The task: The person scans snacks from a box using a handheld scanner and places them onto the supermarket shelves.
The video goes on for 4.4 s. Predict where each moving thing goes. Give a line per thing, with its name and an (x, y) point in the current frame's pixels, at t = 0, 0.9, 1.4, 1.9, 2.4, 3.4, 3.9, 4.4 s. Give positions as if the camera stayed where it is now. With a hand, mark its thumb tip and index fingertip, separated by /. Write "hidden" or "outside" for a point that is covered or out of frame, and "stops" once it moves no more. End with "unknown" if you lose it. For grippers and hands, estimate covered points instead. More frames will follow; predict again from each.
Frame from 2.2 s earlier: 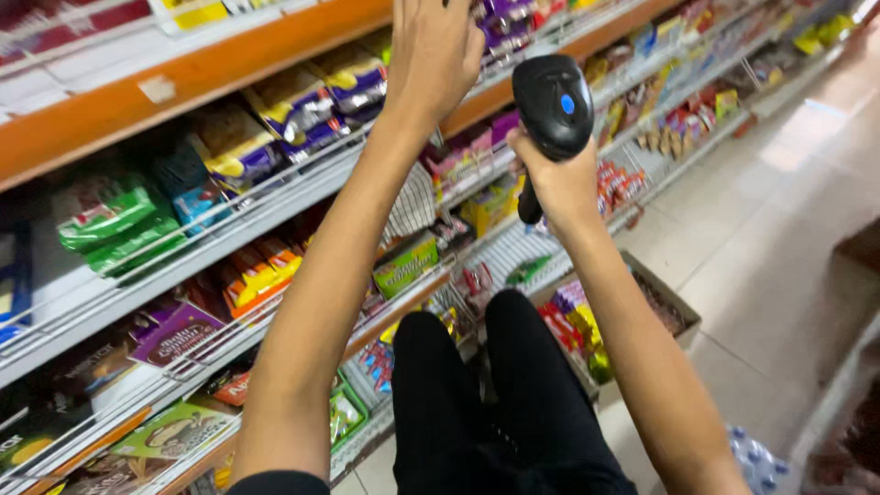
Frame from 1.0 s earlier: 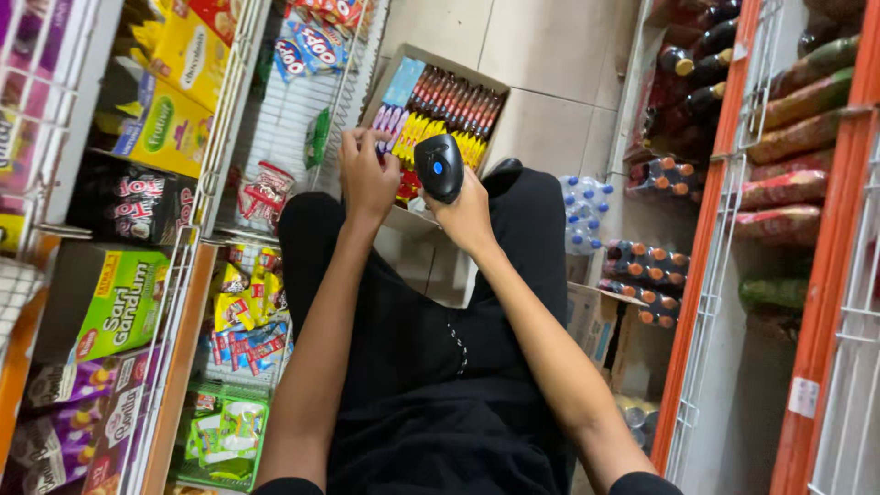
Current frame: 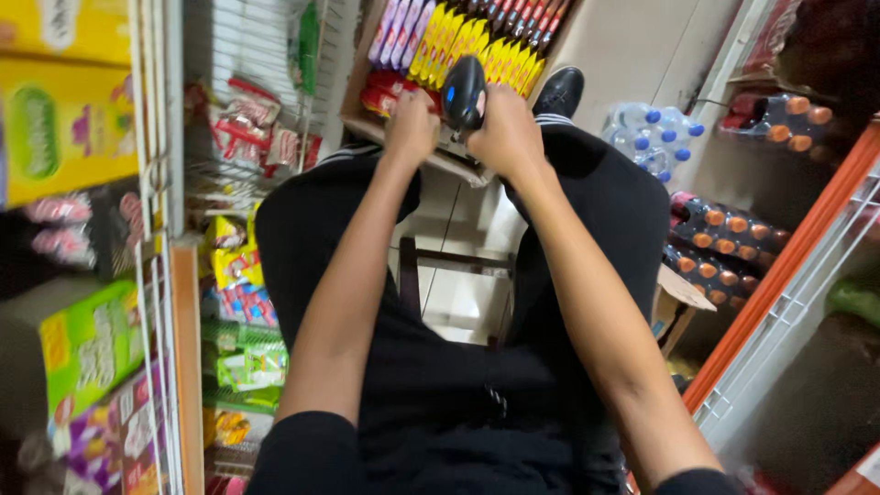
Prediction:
black handheld barcode scanner: (463, 94) (496, 123) (499, 117) (499, 112) (506, 118) (474, 239) (468, 238) (432, 177)
black and white Gabin biscuit pack: hidden hidden hidden (450, 116) (448, 139) (412, 180) (397, 182) (356, 213)
left hand: (433, 119)/(426, 103) (484, 120)/(482, 103) (481, 132)/(479, 126) (482, 133)/(483, 117) (440, 145)/(438, 130) (408, 181)/(380, 134) (397, 189)/(361, 140) (328, 276)/(360, 278)
right hand: (475, 129)/(482, 103) (514, 152)/(518, 124) (514, 146)/(520, 118) (517, 144)/(521, 116) (480, 129)/(488, 133) (491, 264)/(479, 229) (486, 270)/(476, 226) (412, 228)/(396, 191)

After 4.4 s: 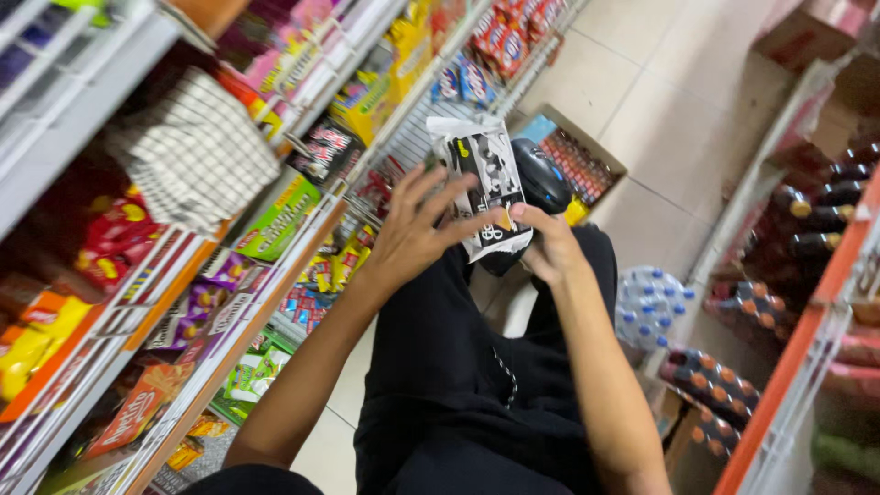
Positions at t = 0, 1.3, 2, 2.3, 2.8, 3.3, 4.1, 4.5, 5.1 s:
black handheld barcode scanner: (539, 176) hidden hidden hidden hidden outside (614, 182) (617, 154) (608, 157)
red Biskuat biscuit pack: (480, 163) (480, 163) (480, 163) (480, 163) (480, 163) (480, 163) (480, 163) (480, 163) (519, 160)
right hand: (516, 207)/(505, 185) outside unknown

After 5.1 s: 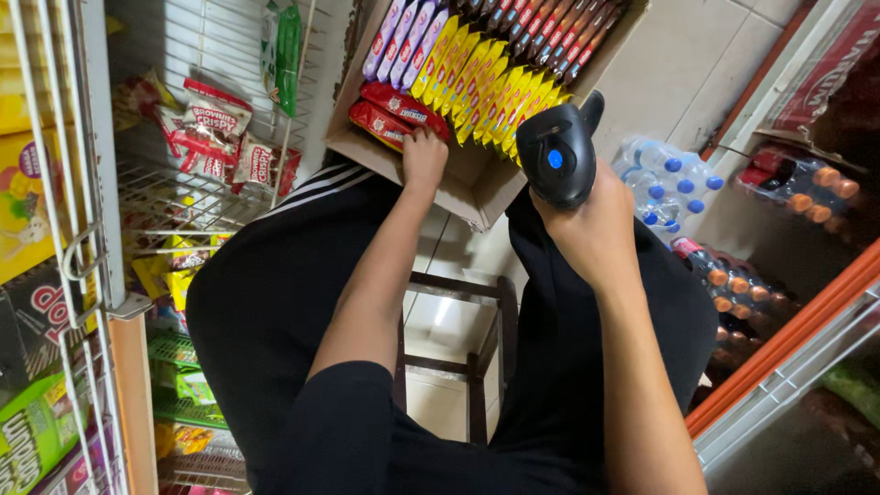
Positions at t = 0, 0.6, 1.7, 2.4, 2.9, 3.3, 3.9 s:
black handheld barcode scanner: (557, 157) (540, 187) (448, 365) (462, 484) (427, 359) outside hidden
red Biskuat biscuit pack: (384, 129) (414, 217) outside hidden outside hidden hidden
left hand: (434, 147)/(431, 144) (400, 193)/(397, 186) (205, 456)/(163, 350) outside outside outside unknown
right hand: (537, 188)/(555, 168) (519, 229)/(530, 210) (398, 424)/(413, 358) outside (408, 430)/(354, 361) outside unknown

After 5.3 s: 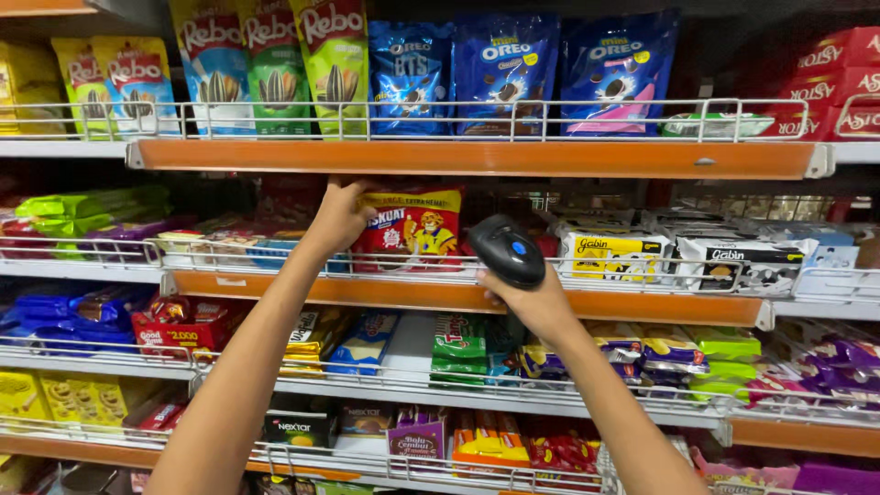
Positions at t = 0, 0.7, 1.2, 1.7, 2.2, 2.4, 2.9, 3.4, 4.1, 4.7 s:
black handheld barcode scanner: (507, 253) (451, 257) (585, 371) outside outside outside outside outside outside outside
left hand: (378, 212)/(380, 184) (401, 258)/(390, 177) (514, 368)/(523, 354) outside outside outside outside outside outside outside
right hand: (481, 277)/(489, 271) (429, 280)/(450, 253) (556, 384)/(588, 357) outside outside outside outside outside outside outside

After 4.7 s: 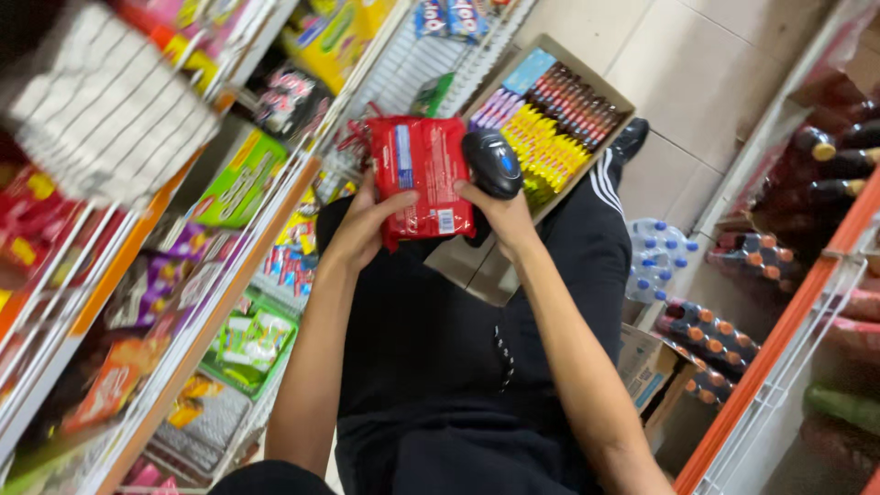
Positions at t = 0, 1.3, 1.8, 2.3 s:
black handheld barcode scanner: (492, 164) (500, 271) (495, 163) (418, 207)
red Biskuat biscuit pack: (419, 179) (392, 150) (433, 191) (358, 171)
left hand: (409, 198)/(399, 160) (376, 218)/(338, 167) (384, 277)/(391, 264) (271, 291)/(243, 247)
right hand: (458, 187)/(468, 171) (540, 293)/(505, 258) (512, 177)/(468, 181) (382, 267)/(368, 205)

